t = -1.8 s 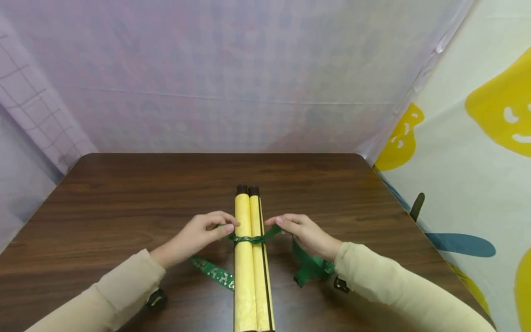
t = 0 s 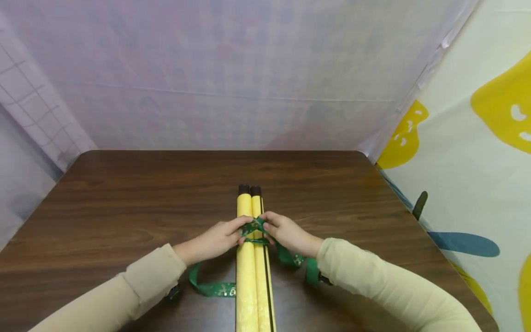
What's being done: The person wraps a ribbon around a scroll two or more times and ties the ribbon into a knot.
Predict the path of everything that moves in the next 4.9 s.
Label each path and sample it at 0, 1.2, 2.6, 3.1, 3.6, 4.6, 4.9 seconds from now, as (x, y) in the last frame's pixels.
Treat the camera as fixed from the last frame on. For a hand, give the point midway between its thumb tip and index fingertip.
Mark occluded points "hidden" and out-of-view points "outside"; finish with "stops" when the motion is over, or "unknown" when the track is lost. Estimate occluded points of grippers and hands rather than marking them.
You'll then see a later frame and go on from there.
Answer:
left hand: (248, 226) (253, 229) (250, 231) (247, 231) (244, 224) (238, 231) (233, 231)
right hand: (257, 225) (254, 226) (249, 240) (250, 239) (252, 240) (265, 234) (269, 233)

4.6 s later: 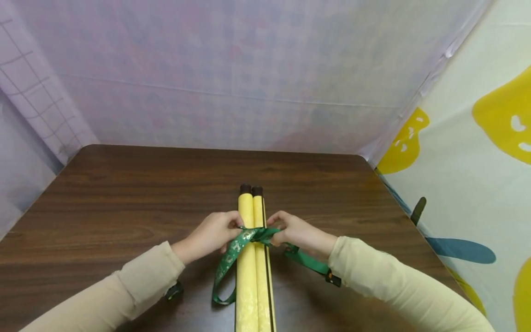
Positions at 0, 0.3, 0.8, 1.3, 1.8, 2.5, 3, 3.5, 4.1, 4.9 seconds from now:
left hand: (241, 231) (236, 231) (236, 228) (236, 232) (230, 229) (229, 229) (228, 230) (227, 229) (218, 229) unknown
right hand: (267, 234) (272, 233) (270, 233) (270, 237) (277, 238) (277, 239) (280, 237) stops

